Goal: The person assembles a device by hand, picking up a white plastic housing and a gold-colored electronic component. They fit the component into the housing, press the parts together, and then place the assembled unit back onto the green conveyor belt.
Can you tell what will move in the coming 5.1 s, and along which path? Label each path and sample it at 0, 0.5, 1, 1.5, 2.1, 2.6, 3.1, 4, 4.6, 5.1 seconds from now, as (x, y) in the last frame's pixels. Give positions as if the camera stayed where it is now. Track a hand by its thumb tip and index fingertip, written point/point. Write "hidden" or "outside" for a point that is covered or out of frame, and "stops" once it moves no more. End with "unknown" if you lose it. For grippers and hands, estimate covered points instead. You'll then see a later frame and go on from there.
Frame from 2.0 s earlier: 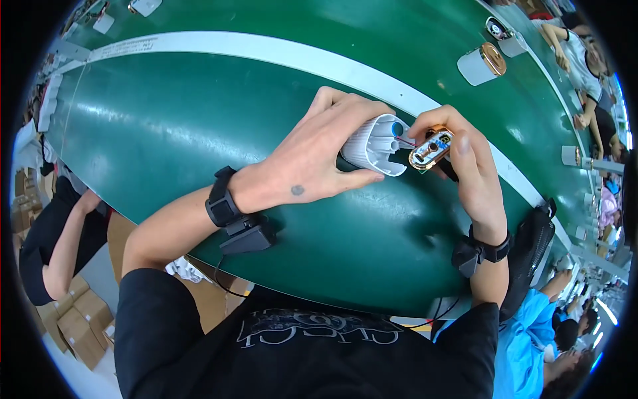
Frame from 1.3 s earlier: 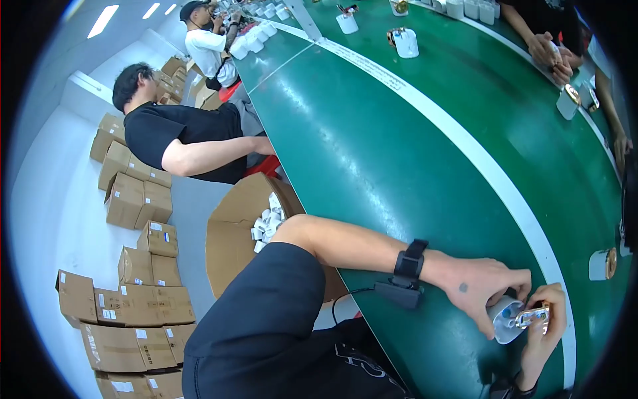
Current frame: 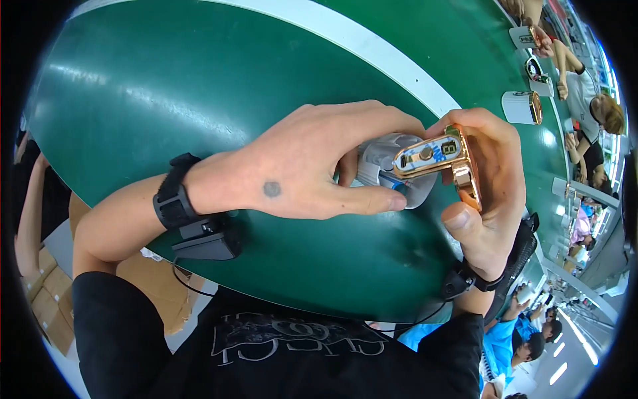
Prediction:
white ribbed plastic housing: (394, 172) (408, 177) (408, 148) (419, 111) (368, 104) (369, 94) (374, 109) (383, 141) (385, 143) (389, 145)
gold cap with display panel: (449, 160) (438, 160) (470, 121) (464, 75) (407, 62) (423, 59) (406, 72) (434, 125) (443, 139) (444, 124)
left hand: (386, 209)/(412, 133) (406, 198)/(424, 136) (407, 167)/(390, 127) (417, 113)/(410, 77) (362, 96)/(348, 53) (352, 76)/(357, 46) (361, 92)/(368, 72) (383, 187)/(394, 95) (386, 190)/(389, 103) (385, 193)/(390, 106)
right hand: (455, 217)/(452, 106) (471, 244)/(450, 111) (520, 152)/(469, 84) (517, 113)/(470, 53) (422, 99)/(437, 41) (465, 89)/(435, 33) (425, 92)/(421, 44) (420, 152)/(458, 100) (445, 178)/(474, 91) (435, 146)/(469, 85)

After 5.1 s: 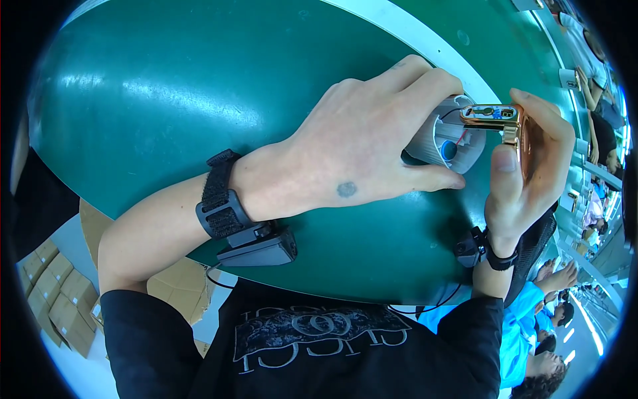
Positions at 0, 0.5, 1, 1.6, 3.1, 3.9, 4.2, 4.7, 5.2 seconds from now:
white ribbed plastic housing: (446, 137) (445, 144) (440, 165) (438, 157) (412, 149) (434, 181) (443, 186) (427, 178) (440, 164)
gold cap with display panel: (502, 124) (507, 120) (488, 135) (498, 149) (466, 132) (470, 151) (476, 153) (463, 152) (474, 143)
left hand: (441, 183)/(446, 99) (454, 179)/(454, 106) (431, 141)/(442, 124) (444, 156)/(445, 136) (434, 134)/(423, 110) (449, 156)/(435, 148) (452, 163)/(439, 156) (439, 163)/(429, 145) (425, 196)/(438, 130)
right hand: (502, 146)/(518, 87) (557, 122)/(495, 83) (533, 146)/(485, 96) (531, 172)/(500, 113) (443, 144)/(483, 97) (458, 161)/(490, 121) (473, 171)/(481, 116) (464, 160)/(464, 121) (495, 165)/(481, 117)

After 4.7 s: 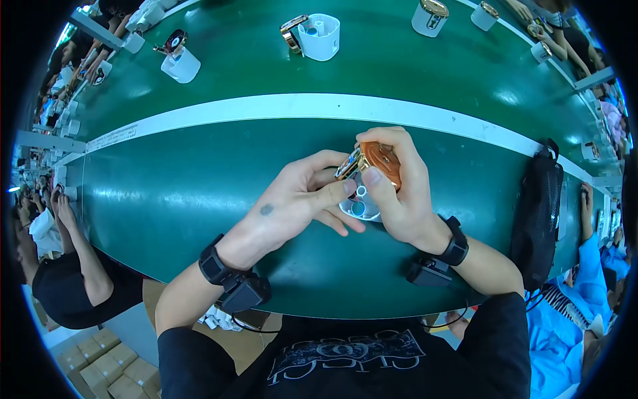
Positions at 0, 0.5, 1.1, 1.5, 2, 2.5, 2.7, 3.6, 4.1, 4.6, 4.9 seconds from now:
white ribbed plastic housing: (361, 199) (371, 183) (359, 189) (361, 194) (361, 195) (360, 197) (361, 197) (364, 204) (371, 204) (372, 214) (364, 217)
gold cap with display panel: (371, 164) (374, 151) (369, 167) (357, 183) (351, 186) (347, 188) (347, 188) (377, 202) (373, 204) (368, 219) (368, 220)
left hand: (354, 184)/(359, 172) (368, 215)/(360, 156) (361, 218)/(355, 156) (363, 217)/(359, 159) (362, 214)/(355, 163) (361, 216)/(353, 168) (362, 216)/(353, 169) (342, 200)/(372, 190) (350, 200)/(372, 183) (349, 215)/(367, 198) (352, 218)/(351, 215)
right hand: (368, 170)/(363, 138) (391, 158)/(379, 124) (371, 204)/(376, 136) (361, 235)/(364, 147) (352, 236)/(358, 152) (346, 231)/(351, 152) (345, 231)/(352, 152) (391, 256)/(381, 173) (383, 251)/(380, 179) (371, 262)/(372, 203) (374, 265)/(370, 203)

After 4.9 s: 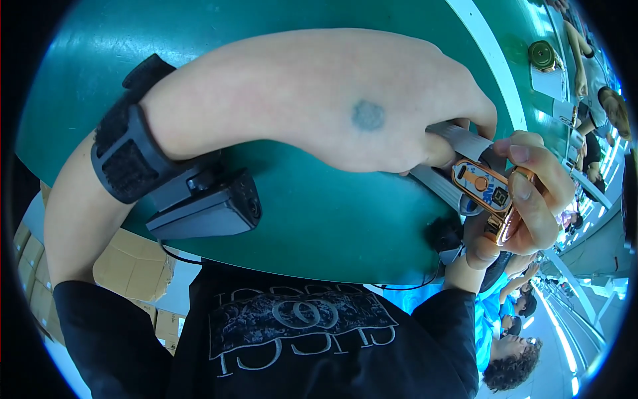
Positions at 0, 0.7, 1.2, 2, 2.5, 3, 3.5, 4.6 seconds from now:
white ribbed plastic housing: (455, 171) (463, 182) (463, 181) (466, 161) (462, 167) (457, 157) (426, 155) (455, 165)
gold cap with display panel: (495, 197) (501, 194) (510, 190) (511, 190) (505, 188) (490, 171) (460, 152) (497, 169)
left hand: (437, 160)/(422, 148) (420, 144)/(444, 129) (427, 145)/(448, 124) (428, 140)/(429, 126) (423, 139)/(448, 132) (432, 136)/(440, 128) (399, 174)/(447, 131) (420, 179)/(451, 127)
right hand: (472, 263)/(511, 178) (463, 287)/(530, 178) (471, 286)/(535, 170) (481, 265)/(540, 168) (473, 276)/(528, 163) (459, 265)/(501, 148) (397, 222)/(447, 126) (496, 265)/(513, 128)

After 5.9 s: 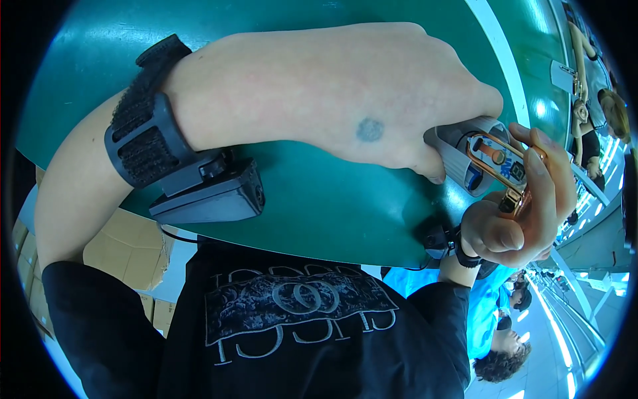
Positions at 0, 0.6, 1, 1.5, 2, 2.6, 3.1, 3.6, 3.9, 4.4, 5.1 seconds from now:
white ribbed plastic housing: (466, 155) (468, 153) (463, 152) (464, 159) (426, 127) (489, 42) (555, 70) hidden hidden hidden hidden
gold cap with display panel: (506, 170) (502, 168) (499, 166) (491, 169) (460, 147) (512, 21) (568, 74) hidden hidden hidden hidden
white ribbed plastic housing: hidden hidden hidden hidden hidden hidden hidden (515, 41) (507, 75) (504, 70) (489, 69)
gold cap with display panel: hidden hidden hidden hidden hidden hidden hidden (584, 62) (574, 93) (591, 97) (572, 96)
left hand: (438, 167)/(451, 121) (439, 148)/(428, 121) (433, 140)/(423, 115) (422, 139)/(412, 115) (430, 156)/(468, 107) (514, 23)/outside unknown
right hand: (511, 263)/(542, 146) (499, 254)/(520, 130) (495, 258)/(517, 136) (478, 249)/(497, 140) (398, 179)/(445, 123) (517, 28)/(501, 7) (547, 55)/(573, 71) (556, 84)/(562, 57) (563, 121)/(513, 51) (529, 132)/(562, 82) (481, 145)/(542, 98)

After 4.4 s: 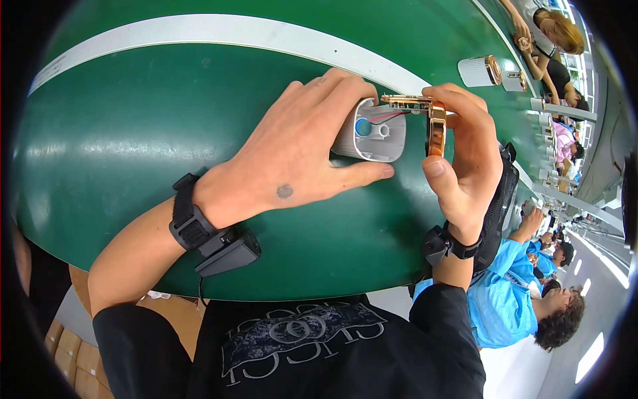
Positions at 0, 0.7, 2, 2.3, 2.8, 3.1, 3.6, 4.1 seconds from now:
white ribbed plastic housing: (372, 133) (359, 141) (357, 148) (356, 147) (359, 148) (360, 147) (353, 157) (357, 170)
gold cap with display panel: (428, 118) (397, 141) (384, 144) (384, 145) (389, 148) (391, 146) (379, 149) (399, 153)
left hand: (369, 171)/(373, 102) (358, 153)/(359, 124) (369, 178)/(368, 123) (370, 178)/(368, 120) (372, 181)/(369, 128) (373, 180)/(370, 127) (359, 190)/(376, 135) (360, 193)/(360, 146)
right hand: (419, 159)/(442, 90) (382, 190)/(418, 125) (364, 205)/(421, 120) (362, 210)/(424, 121) (364, 212)/(431, 122) (366, 211)/(430, 120) (368, 201)/(409, 129) (398, 223)/(424, 140)

